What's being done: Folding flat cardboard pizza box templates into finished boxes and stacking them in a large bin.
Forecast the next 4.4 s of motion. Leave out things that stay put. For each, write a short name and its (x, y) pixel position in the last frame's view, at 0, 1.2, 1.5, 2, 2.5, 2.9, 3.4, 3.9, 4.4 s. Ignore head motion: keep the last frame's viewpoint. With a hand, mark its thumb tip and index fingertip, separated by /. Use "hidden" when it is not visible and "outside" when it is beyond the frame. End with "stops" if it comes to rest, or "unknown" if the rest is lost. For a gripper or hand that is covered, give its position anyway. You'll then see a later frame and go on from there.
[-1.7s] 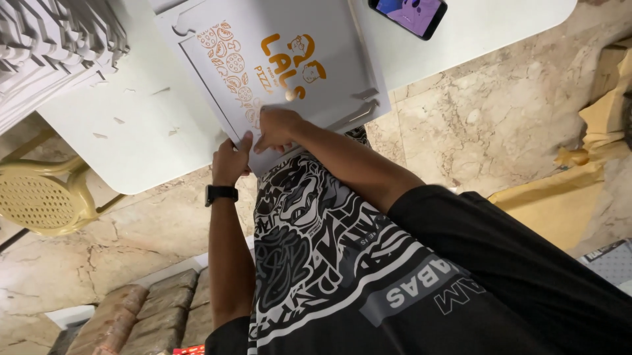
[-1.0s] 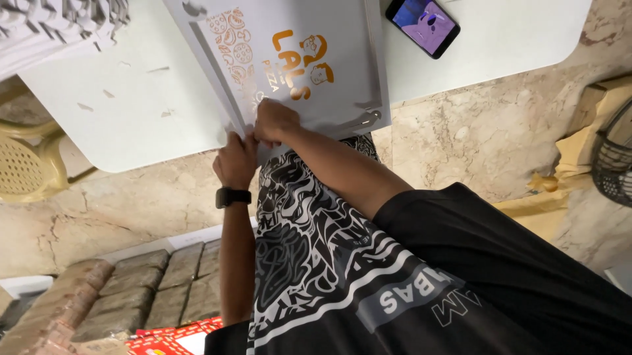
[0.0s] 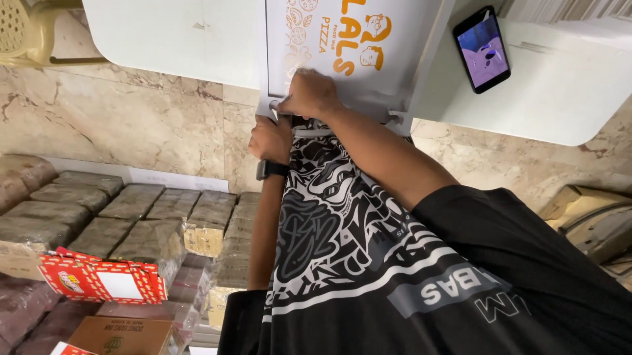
LALS pizza box template: (348, 39) (334, 27) (331, 25) (336, 21) (339, 18) (341, 24) (348, 27) stops
white cardboard offcut frame: (348, 43) (341, 23) (339, 22) (347, 23) (352, 19) (345, 24) (351, 26) (357, 22) (384, 21)
left hand: (279, 124)/(273, 127) (281, 109)/(267, 112) (271, 105)/(255, 100) (272, 106)/(267, 101) (277, 107)/(263, 100) (267, 85)/(243, 59) outside outside outside
right hand: (279, 104)/(297, 110) (281, 100)/(291, 96) (342, 109)/(347, 98) (401, 136)/(415, 107) (410, 139)/(418, 108) (408, 138)/(413, 110) (414, 137)/(416, 108) (417, 136)/(418, 106) (427, 138)/(435, 105)

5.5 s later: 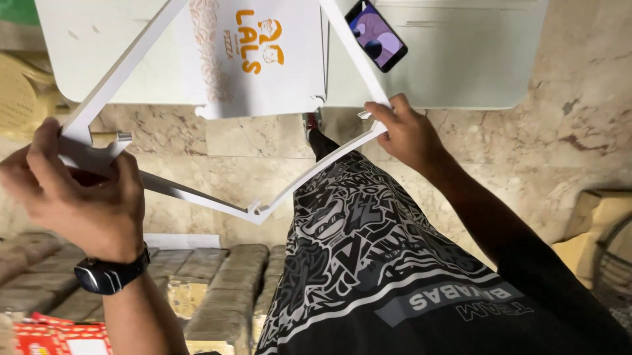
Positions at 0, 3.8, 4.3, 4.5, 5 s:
white cardboard offcut frame: (232, 108) outside outside outside outside
right hand: (384, 126)/(367, 106) outside outside outside outside

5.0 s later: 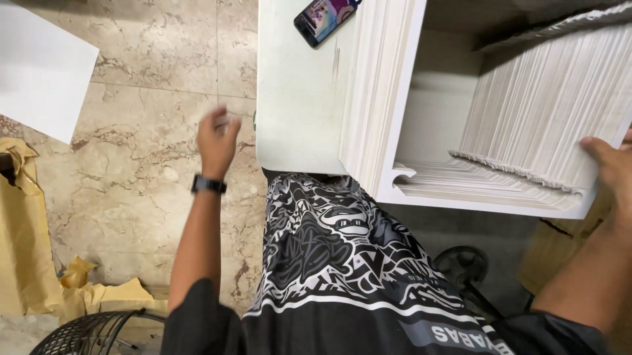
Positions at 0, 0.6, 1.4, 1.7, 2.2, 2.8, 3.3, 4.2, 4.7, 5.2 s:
white cardboard offcut frame: (513, 84) (497, 88) (496, 96) (498, 100) (504, 105) (452, 109) (452, 109) (452, 109) hidden hidden
left hand: (240, 120)/(228, 108) (247, 222)/(244, 222) (238, 213)/(237, 211) (240, 207)/(239, 204) (240, 211)/(239, 209) (199, 198)/(201, 196) (89, 128)/(96, 128) outside outside unknown
right hand: (585, 137)/(620, 131) (574, 143)/(625, 141) (559, 148)/(600, 142) (575, 146)/(621, 139) (575, 143)/(619, 134) (570, 285)/(562, 279) (282, 203)/(287, 192) outside outside outside

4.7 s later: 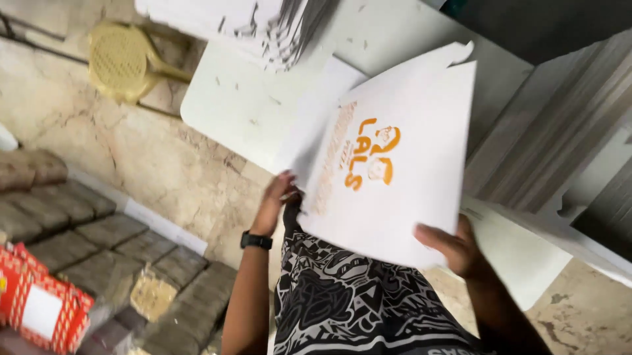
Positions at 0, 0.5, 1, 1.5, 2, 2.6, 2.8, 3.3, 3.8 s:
LALS pizza box template: (385, 163) (320, 69) outside outside stops
LALS pizza box template with border: (321, 108) (321, 108) (321, 108) (356, 144) (364, 150) stops
left hand: (282, 176)/(293, 170) (154, 83)/(178, 30) outside/(194, 3) (279, 153)/(278, 139) (290, 165)/(283, 151) (283, 160)/(275, 145) (289, 162)/(279, 147) (282, 157)/(274, 143) (297, 159)/(291, 150)
right hand: (420, 232)/(409, 206) (570, 206)/(530, 180) (345, 194)/(336, 195) (366, 217)/(389, 222) (366, 215)/(387, 221) stops

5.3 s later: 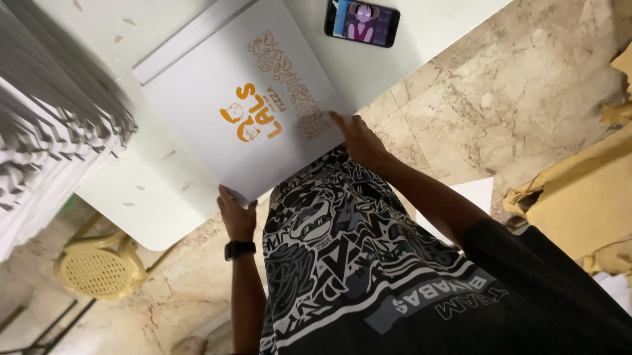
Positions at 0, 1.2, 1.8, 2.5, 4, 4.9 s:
left hand: (255, 203)/(219, 185) (291, 164)/(298, 172) (339, 120)/(297, 81) (344, 130)/(308, 81) (316, 135)/(319, 78) (235, 191)/(223, 191)
right hand: (349, 139)/(332, 115) (297, 147)/(266, 116) (342, 131)/(345, 137) (353, 125)/(349, 140) (335, 129)/(354, 143) (351, 121)/(354, 116)

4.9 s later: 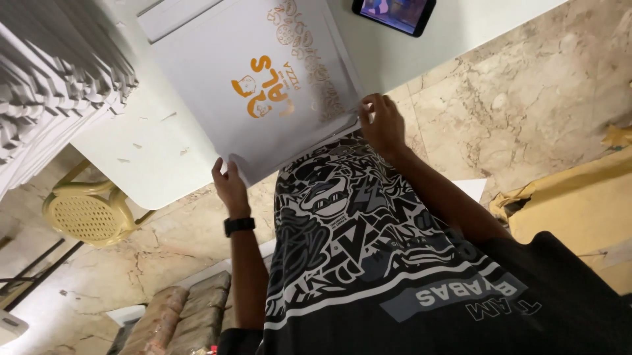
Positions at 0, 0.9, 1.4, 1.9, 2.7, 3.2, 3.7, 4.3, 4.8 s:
LALS pizza box template with border: (259, 84) (268, 85) (267, 83) (272, 88) (278, 83) (275, 83) (265, 77) (261, 81) (219, 104)
left hand: (230, 162)/(218, 159) (254, 150)/(245, 158) (256, 169)/(246, 180) (274, 164)/(280, 170) (281, 164)/(288, 176) (278, 160)/(268, 169) (269, 161)/(264, 169) (251, 148)/(260, 164) (176, 231)/(151, 273)
right hand: (361, 109)/(365, 104) (254, 157)/(264, 159) (252, 160)/(261, 164) (262, 170)/(273, 168) (261, 158)/(275, 157) (268, 164)/(279, 153) (269, 155)/(274, 148) (295, 125)/(312, 123) (337, 84)/(424, 36)

